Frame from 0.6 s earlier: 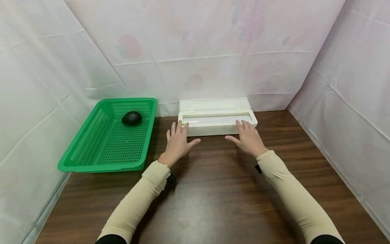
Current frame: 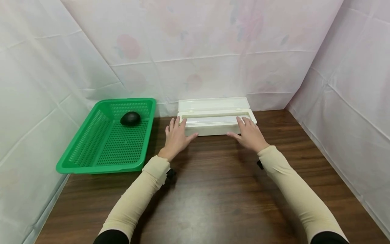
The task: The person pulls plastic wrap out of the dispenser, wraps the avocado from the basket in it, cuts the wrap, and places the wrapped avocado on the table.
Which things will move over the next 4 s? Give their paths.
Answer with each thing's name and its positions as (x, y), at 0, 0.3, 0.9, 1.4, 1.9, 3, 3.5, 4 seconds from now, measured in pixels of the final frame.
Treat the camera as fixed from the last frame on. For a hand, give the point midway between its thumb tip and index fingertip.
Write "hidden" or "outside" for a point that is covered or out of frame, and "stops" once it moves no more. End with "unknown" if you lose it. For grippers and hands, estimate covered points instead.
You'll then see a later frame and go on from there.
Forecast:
left hand: (187, 126) (186, 124) (185, 119) (184, 118) (183, 119) (182, 116) stops
right hand: (228, 125) (229, 124) (233, 122) (235, 120) (238, 118) (233, 116) (224, 116) (236, 117)

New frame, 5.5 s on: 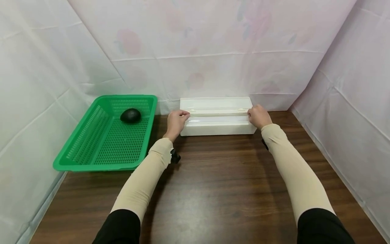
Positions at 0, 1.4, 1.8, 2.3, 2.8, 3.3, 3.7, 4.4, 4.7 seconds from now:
left hand: (184, 114) (184, 114) (183, 113) (183, 111) (183, 110) (183, 108) (182, 106) (182, 103) (181, 102)
right hand: (246, 114) (245, 111) (245, 110) (247, 109) (248, 107) (250, 106) (251, 105) (253, 102) (254, 101)

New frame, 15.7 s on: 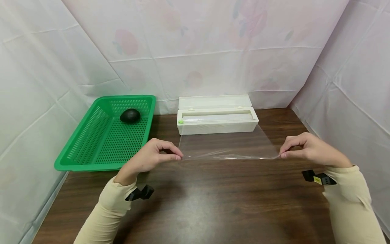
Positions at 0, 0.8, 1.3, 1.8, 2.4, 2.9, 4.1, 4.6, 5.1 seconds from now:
clear plastic wrap sheet: (224, 140) (224, 148) (224, 151) (222, 153) (222, 154) stops
left hand: (176, 160) (180, 177) (182, 181) (183, 184) (185, 187) (185, 191) (185, 190) (185, 185) (186, 179)
right hand: (278, 158) (271, 169) (266, 173) (261, 177) (258, 180) (260, 182) (259, 184) unknown

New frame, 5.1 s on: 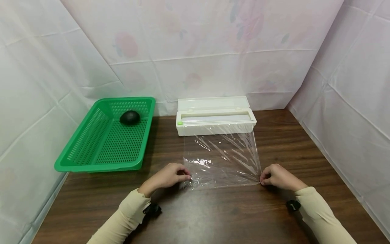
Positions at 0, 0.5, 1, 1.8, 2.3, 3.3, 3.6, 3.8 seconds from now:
left hand: (185, 179) (185, 169) (178, 152) (170, 139) (164, 132) (150, 122) (146, 120) (142, 118)

